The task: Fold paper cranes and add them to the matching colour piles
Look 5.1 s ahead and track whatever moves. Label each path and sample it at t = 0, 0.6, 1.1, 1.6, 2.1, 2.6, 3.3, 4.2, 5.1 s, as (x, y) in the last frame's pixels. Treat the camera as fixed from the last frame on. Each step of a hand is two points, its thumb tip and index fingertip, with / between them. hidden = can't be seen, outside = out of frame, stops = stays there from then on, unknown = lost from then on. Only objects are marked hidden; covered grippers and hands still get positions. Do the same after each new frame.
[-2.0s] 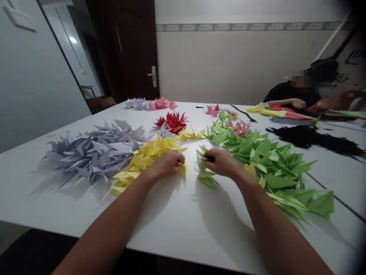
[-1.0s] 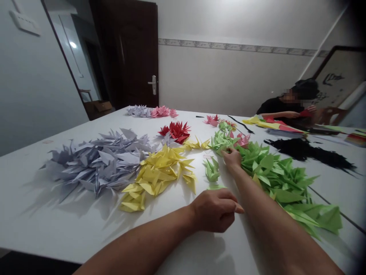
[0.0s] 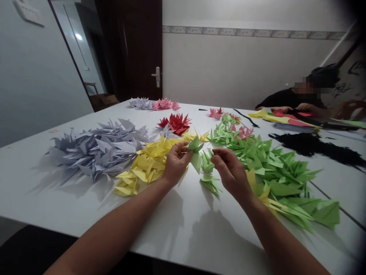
black pen-like tool: (213, 168) (215, 166) (217, 164) (218, 163) (227, 160) (234, 157) (260, 149) hidden hidden
green paper crane: (196, 149) (202, 153) (200, 152) (195, 147) (188, 141) (202, 168) (197, 180) stops
green paper crane: hidden hidden hidden hidden hidden (238, 147) (249, 146) (199, 148) (199, 150)
left hand: (195, 151)/(190, 145) (202, 158)/(197, 149) (200, 155)/(197, 153) (195, 152)/(197, 149) (188, 145)/(184, 143) (199, 166)/(205, 159) (199, 164)/(207, 161) (197, 149)/(196, 150) (196, 149)/(196, 147)
right hand: (213, 158)/(210, 153) (206, 162)/(203, 162) (208, 160)/(206, 159) (208, 159)/(204, 159) (232, 145)/(229, 149) (233, 158)/(234, 149) (253, 148)/(252, 146) (225, 151)/(215, 156) (215, 156)/(213, 154)

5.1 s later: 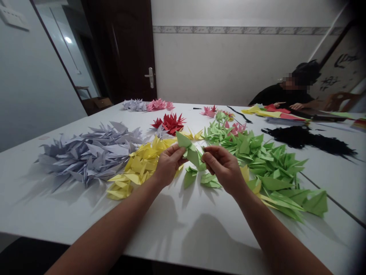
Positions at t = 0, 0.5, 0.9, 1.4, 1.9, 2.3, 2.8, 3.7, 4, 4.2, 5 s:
black pen-like tool: hidden (205, 158) (213, 156) (222, 154) (231, 150) (244, 155) (240, 149) (205, 161) (204, 165) (203, 165) (200, 167)
green paper crane: (190, 149) (187, 147) (186, 146) (181, 148) (193, 166) stops
green paper crane: hidden hidden hidden hidden hidden (232, 159) (224, 148) (188, 152) (192, 156) (193, 156) (183, 150)
left hand: (187, 148)/(187, 146) (187, 151)/(188, 151) (182, 147)/(179, 148) (180, 144)/(179, 144) (185, 158)/(186, 150) (181, 155)/(185, 150) (190, 160)/(193, 151) (183, 149)/(180, 142) (189, 154)/(187, 149) (191, 155)/(189, 150) (181, 151)/(177, 137)
right hand: (205, 154)/(204, 152) (197, 159)/(196, 158) (203, 155)/(202, 152) (211, 152)/(212, 155) (224, 148)/(224, 150) (235, 156)/(240, 154) (232, 148)/(231, 144) (198, 162)/(198, 158) (195, 165)/(194, 162) (195, 165)/(192, 165) (192, 168)/(191, 165)

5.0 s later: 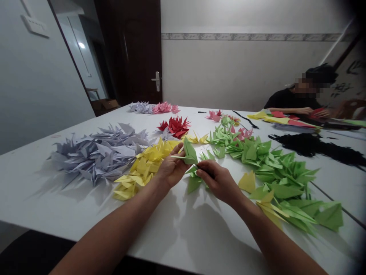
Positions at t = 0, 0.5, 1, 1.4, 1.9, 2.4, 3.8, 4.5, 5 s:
black pen-like tool: (206, 171) (257, 155) (251, 167) (248, 166) (236, 159) hidden (218, 166) (224, 162) (232, 158)
green paper crane: (189, 154) (187, 156) (193, 168) (192, 173) stops
yellow paper crane: (247, 182) (247, 182) (247, 182) (245, 184) (216, 168) (187, 145) (200, 154) (189, 145) (170, 151)
left hand: (187, 154)/(184, 141) (184, 153)/(181, 145) (192, 152)/(195, 152) (201, 162)/(201, 152) (207, 174)/(208, 155) (190, 148)/(184, 149) (192, 162)/(194, 164) (184, 151)/(185, 148) (163, 140)/(162, 134)
right hand: (198, 172)/(197, 169) (242, 156)/(248, 159) (243, 172)/(249, 175) (240, 170)/(244, 173) (219, 158)/(220, 154) (214, 158)/(206, 154) (208, 166)/(207, 161) (214, 159)/(214, 155) (221, 155)/(223, 153)

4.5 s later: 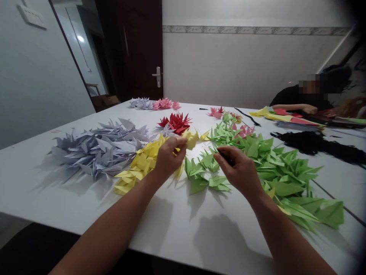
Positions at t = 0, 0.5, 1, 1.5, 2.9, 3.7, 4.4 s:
black pen-like tool: (226, 158) (234, 154) (236, 154) (240, 153) (189, 132) (216, 171) (214, 157)
yellow paper crane: (190, 141) (171, 147) hidden hidden hidden hidden hidden
yellow paper crane: hidden hidden hidden (191, 136) (173, 137) (177, 146) (189, 149)
left hand: (185, 146)/(186, 143) (164, 135)/(162, 129) (211, 179)/(222, 182) (208, 172)/(215, 172) (198, 169)/(206, 166) (188, 151)/(185, 141) (192, 155)/(196, 143)
right hand: (215, 155)/(216, 151) (222, 151)/(225, 150) (225, 150)/(227, 149) (230, 148)/(233, 148) (186, 133)/(188, 136) (215, 151)/(214, 154) (212, 162)/(208, 149)

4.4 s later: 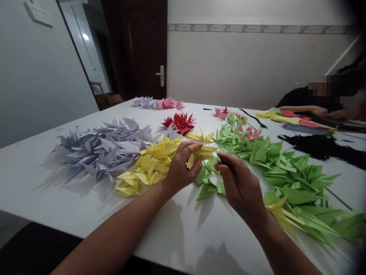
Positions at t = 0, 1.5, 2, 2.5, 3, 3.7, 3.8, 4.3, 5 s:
black pen-like tool: (224, 162) hidden (223, 164) (216, 168) (227, 164) (238, 160) (249, 158) (260, 156) (261, 157)
yellow paper crane: (200, 154) (206, 161) (198, 146) (201, 145) (166, 132) (153, 138) stops
left hand: (200, 158)/(204, 146) (204, 165)/(211, 152) (202, 152)/(197, 142) (199, 151)/(197, 147) (168, 128)/(158, 126) (205, 167)/(212, 155) (211, 174)/(215, 156) (213, 183)/(207, 185) (215, 197)/(215, 199)
right hand: (222, 167)/(218, 152) (214, 169)/(204, 163) (217, 166)/(211, 154) (211, 168)/(205, 158) (219, 161)/(215, 153) (226, 156)/(227, 153) (237, 152)/(234, 151) (249, 150)/(244, 151) (248, 151)/(243, 152)

